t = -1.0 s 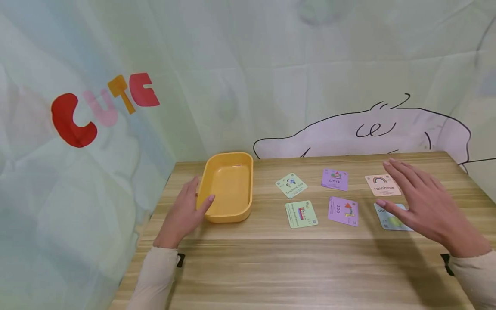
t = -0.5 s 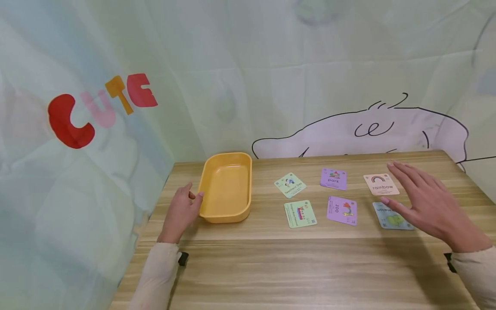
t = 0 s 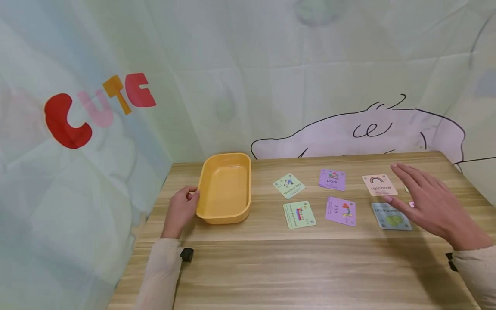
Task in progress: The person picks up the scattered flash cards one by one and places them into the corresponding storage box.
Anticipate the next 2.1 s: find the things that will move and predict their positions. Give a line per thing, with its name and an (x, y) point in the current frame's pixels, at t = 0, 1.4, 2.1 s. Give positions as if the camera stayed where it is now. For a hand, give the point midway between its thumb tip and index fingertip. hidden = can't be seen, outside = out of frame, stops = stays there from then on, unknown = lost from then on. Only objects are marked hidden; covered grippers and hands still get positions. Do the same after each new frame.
right hand: (376, 182) (395, 192) (407, 204)

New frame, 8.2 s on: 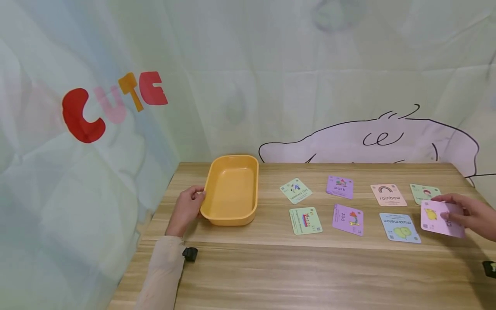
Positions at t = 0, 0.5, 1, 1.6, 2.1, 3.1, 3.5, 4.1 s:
pink chick flash card: (443, 219) (435, 213) (416, 203) (393, 195) (374, 192) (341, 187) (328, 184) (309, 183)
right hand: (424, 206) (415, 199) (398, 192) (375, 184) (359, 182) (326, 178) (314, 176) (295, 174)

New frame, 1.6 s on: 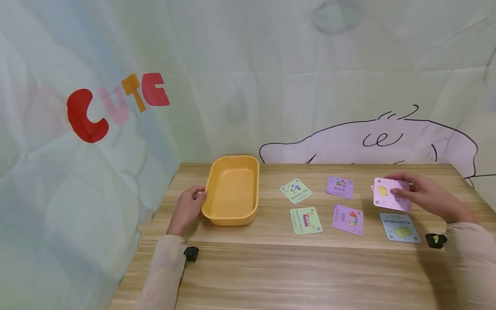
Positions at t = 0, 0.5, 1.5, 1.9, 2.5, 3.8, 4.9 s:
pink chick flash card: (392, 195) (373, 192) (341, 187) (328, 185) (309, 183) (276, 181) (260, 184)
right hand: (375, 184) (358, 182) (326, 178) (314, 177) (295, 174) (264, 173) (248, 177)

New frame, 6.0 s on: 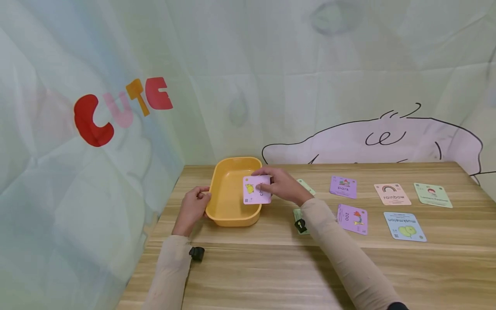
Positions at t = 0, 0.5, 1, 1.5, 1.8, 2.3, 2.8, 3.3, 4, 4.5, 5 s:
pink chick flash card: (257, 189) (253, 191) (249, 192) (248, 192) (247, 192) (247, 191) (236, 204) stops
right hand: (245, 183) (241, 184) (238, 184) (236, 185) (236, 185) (237, 183) (239, 183) (240, 184) (248, 182) (261, 182) (276, 179)

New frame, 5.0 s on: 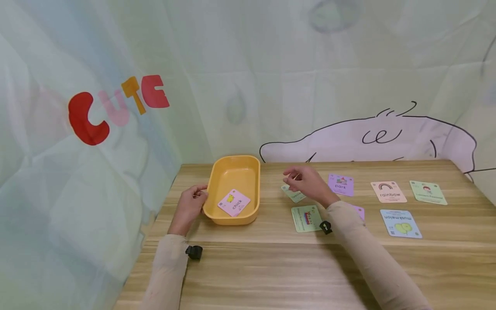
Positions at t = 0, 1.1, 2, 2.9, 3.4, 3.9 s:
right hand: (274, 178) (315, 170) (356, 168) (389, 175) (402, 177) (409, 178)

